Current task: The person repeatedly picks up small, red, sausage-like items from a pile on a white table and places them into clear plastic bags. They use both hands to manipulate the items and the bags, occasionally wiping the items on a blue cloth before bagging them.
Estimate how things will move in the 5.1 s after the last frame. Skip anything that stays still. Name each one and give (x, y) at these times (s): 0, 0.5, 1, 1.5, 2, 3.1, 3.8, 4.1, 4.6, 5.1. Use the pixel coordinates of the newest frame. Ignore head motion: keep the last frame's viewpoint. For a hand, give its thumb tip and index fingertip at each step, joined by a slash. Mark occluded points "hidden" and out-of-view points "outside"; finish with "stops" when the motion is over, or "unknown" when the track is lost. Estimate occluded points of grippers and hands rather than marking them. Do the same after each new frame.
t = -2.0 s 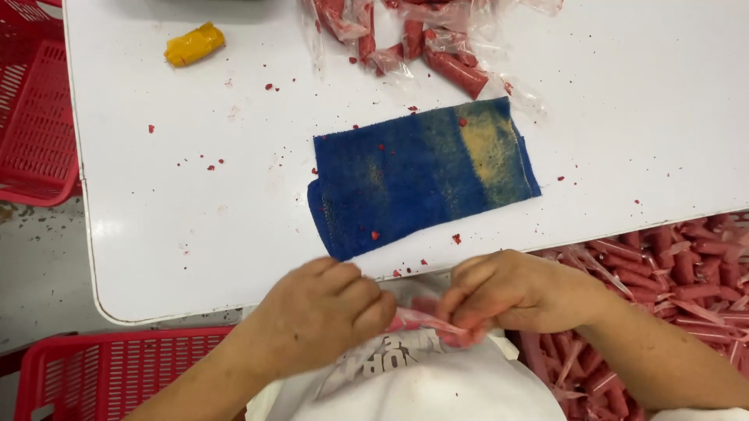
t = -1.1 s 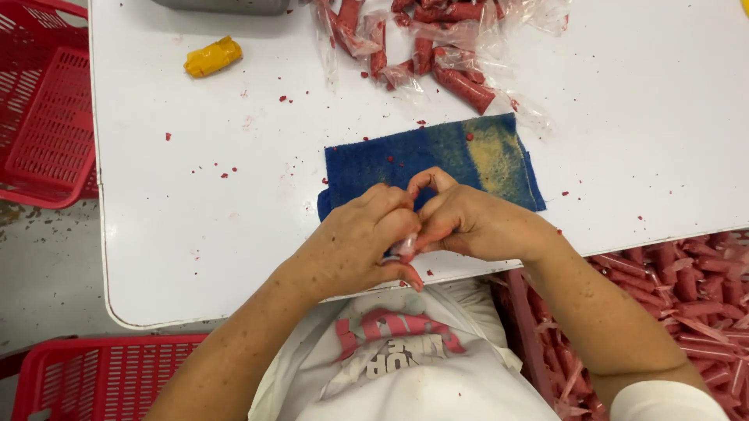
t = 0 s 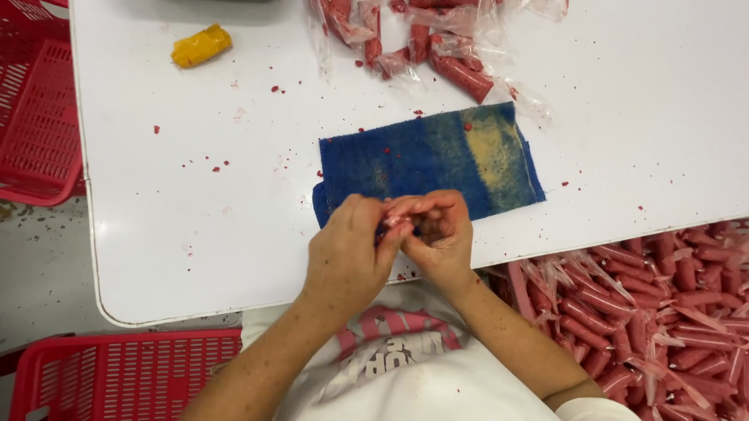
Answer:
red sausage in clear plastic sleeve: (396, 222) (396, 215) (409, 221) (423, 252) hidden hidden hidden hidden hidden hidden
red sausage in clear plastic sleeve: (338, 12) (338, 12) (338, 12) (338, 12) outside (418, 258) (423, 238) (413, 222) (425, 211) (450, 248)
left hand: (408, 228)/(384, 217) (408, 252)/(375, 204) (381, 247)/(373, 153) (388, 181)/(411, 187) (393, 54)/(411, 37) (396, 308)/(399, 313) (440, 258)/(428, 214) (428, 239)/(411, 220) (430, 212)/(419, 214) (457, 248)/(459, 256)
right hand: (389, 228)/(418, 212) (387, 218)/(392, 196) (386, 215)/(384, 205) (409, 218)/(408, 247) (582, 244)/(580, 198) (446, 299)/(426, 305) (435, 243)/(427, 252) (419, 230)/(415, 220) (419, 215)/(434, 202) (443, 259)/(443, 257)

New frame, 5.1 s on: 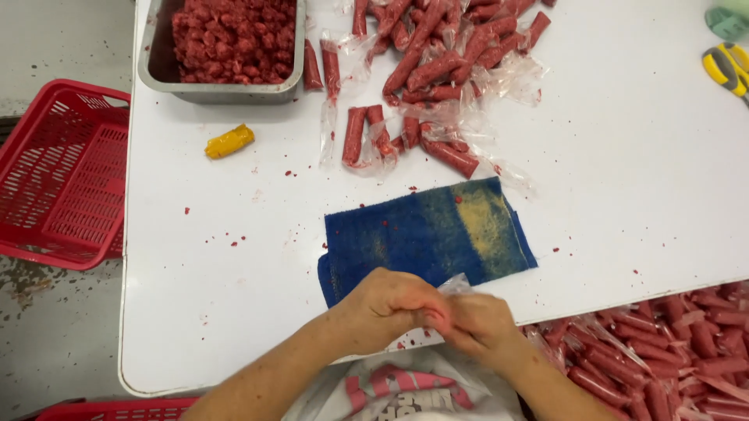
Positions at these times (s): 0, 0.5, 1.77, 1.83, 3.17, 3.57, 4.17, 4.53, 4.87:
red sausage in clear plastic sleeve: (331, 67) (330, 65) (356, 315) (348, 317) hidden (182, 179) (378, 294) (391, 321) (379, 298)
left hand: (443, 319)/(446, 325) (319, 114)/(323, 108) (391, 306)/(369, 318) (385, 307)/(360, 321) unknown
right hand: (436, 326)/(437, 323) (566, 374)/(548, 375) (408, 295)/(384, 275) (402, 293)/(383, 283) outside (261, 218)/(269, 234) (380, 309)/(370, 306) (430, 307)/(433, 310) (409, 293)/(404, 308)

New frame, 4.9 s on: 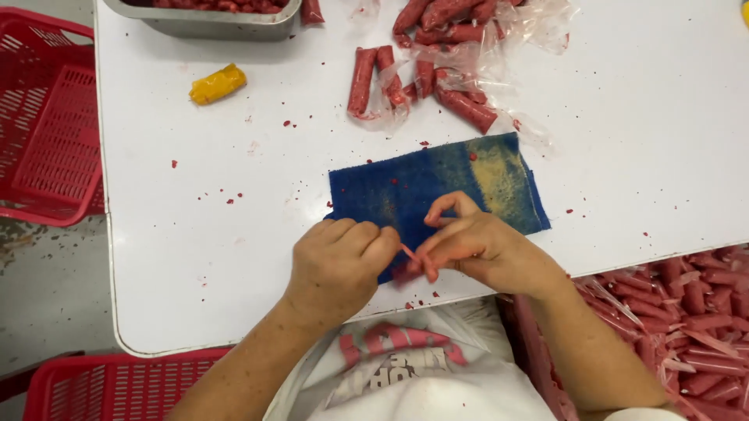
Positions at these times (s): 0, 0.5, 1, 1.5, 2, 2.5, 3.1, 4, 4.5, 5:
red sausage in clear plastic sleeve: (408, 269) (418, 264) (445, 277) (466, 311) hidden hidden hidden hidden hidden hidden
red sausage in clear plastic sleeve: (362, 81) (362, 81) (362, 81) (362, 81) (362, 89) (406, 259) (365, 274) (284, 208) (231, 232) (289, 166)
left hand: (394, 244)/(400, 235) (432, 278)/(412, 255) (442, 275)/(435, 262) (428, 279)/(440, 286) (383, 106)/(371, 115) (404, 261)/(408, 208) (375, 287)/(347, 303) (292, 237)/(291, 150) (229, 216)/(249, 199) (234, 157)/(245, 147)
right hand: (429, 259)/(423, 275) (424, 271)/(414, 262) (427, 273)/(459, 270) (476, 321)/(464, 309) (528, 293)/(519, 247) (460, 167)/(432, 201) (397, 269)/(377, 254) (285, 204)/(289, 190) outside (273, 182)/(248, 160)

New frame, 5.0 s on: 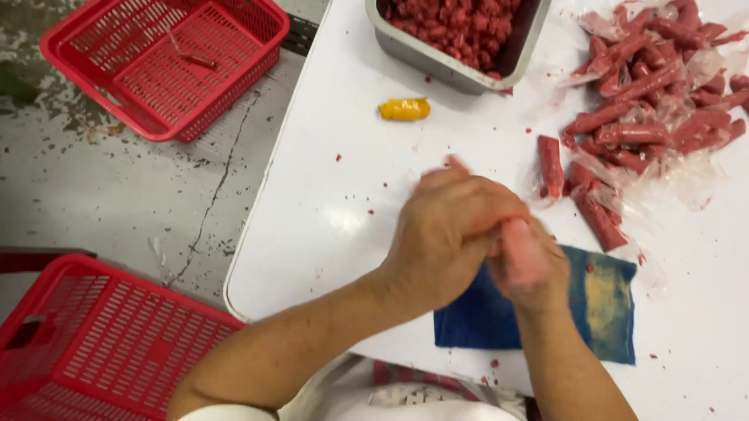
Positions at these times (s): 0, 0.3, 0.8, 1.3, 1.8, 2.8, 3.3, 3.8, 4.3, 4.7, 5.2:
red sausage in clear plastic sleeve: (503, 234) (567, 337) (560, 417) (567, 361) (564, 342) (579, 355) (596, 407) hidden hidden hidden hidden
red sausage in clear plastic sleeve: (550, 166) (550, 166) (550, 166) (550, 166) (550, 166) (550, 166) (550, 166) (554, 186) (527, 324) (546, 374) outside
left hand: (502, 222)/(520, 220) (522, 375)/(534, 352) (519, 376)/(510, 373) (560, 362)/(554, 344) (554, 381)/(559, 355) (576, 366)/(561, 355) (585, 358)/(583, 370) (562, 181)/(558, 186) (538, 349)/(532, 345) (563, 403)/(557, 350) outside
right hand: (510, 252)/(463, 210) (554, 316)/(540, 326) outside (562, 367)/(553, 369) (543, 342)/(548, 334) (553, 353)/(559, 343) (578, 372)/(540, 348) outside/(702, 420) outside (656, 404)/(605, 393) (619, 420)/(573, 387)

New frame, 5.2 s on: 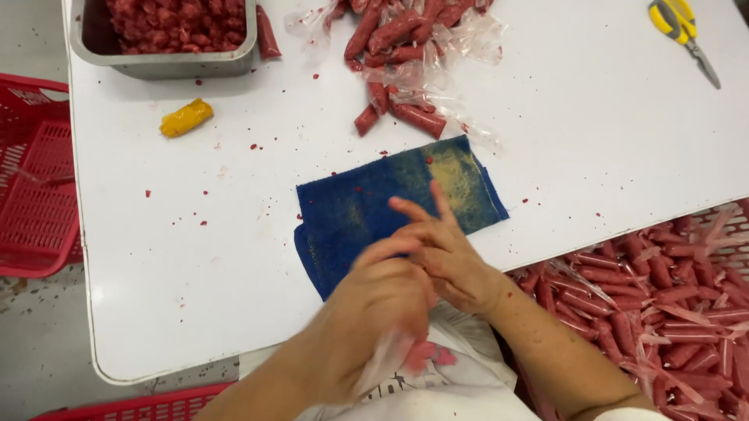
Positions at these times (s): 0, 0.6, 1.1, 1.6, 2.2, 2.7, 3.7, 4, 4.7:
red sausage in clear plastic sleeve: (424, 287) (416, 334) (374, 227) (383, 236) (385, 226) (429, 223) hidden hidden hidden
red sausage in clear plastic sleeve: (419, 119) (419, 119) (419, 119) (419, 119) (419, 119) (419, 119) (454, 125) (421, 203) (432, 219)
left hand: (412, 350)/(419, 271) (384, 330)/(381, 333) (395, 253)/(396, 256) (398, 257)/(380, 234) (385, 220)/(383, 234) (418, 235)/(411, 198) (476, 96)/(463, 101) (467, 84)/(461, 108) (477, 167)/(471, 184)
right hand: (426, 265)/(394, 260) (441, 349)/(440, 352) (398, 239)/(395, 243) (389, 245)/(375, 241) (390, 234)/(395, 225) (432, 232)/(412, 230) (485, 143)/(472, 114) (442, 185)/(438, 190) (440, 221)/(429, 233)

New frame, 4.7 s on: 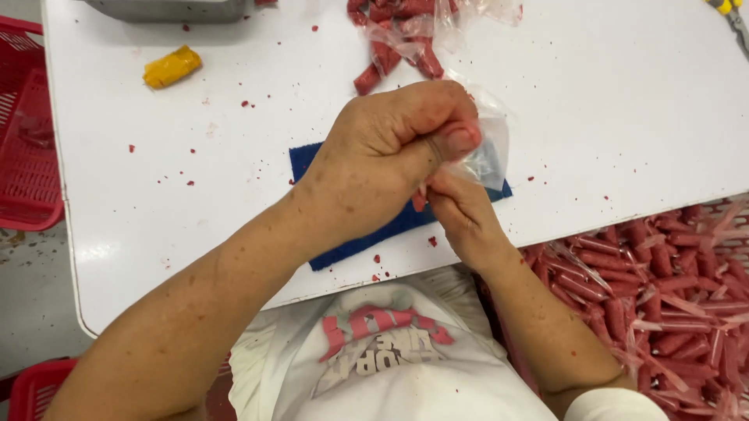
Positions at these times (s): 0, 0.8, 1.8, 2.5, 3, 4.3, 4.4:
red sausage in clear plastic sleeve: (424, 193) (338, 240) (371, 196) (360, 212) (365, 194) hidden hidden
red sausage in clear plastic sleeve: (426, 58) (426, 58) (426, 58) (426, 58) (426, 58) (477, 134) (460, 155)
left hand: (474, 134)/(466, 154) (333, 277)/(350, 294) (361, 198)/(349, 195) (382, 233)/(357, 210) (356, 210)/(336, 196) (501, 46)/(476, 65) (492, 65)/(501, 57)
right hand: (434, 196)/(421, 208) (341, 281)/(328, 272) (375, 207)/(373, 211) (366, 226)/(364, 216) (356, 200)/(372, 181) (502, 126)/(501, 105) (470, 117)/(469, 123)

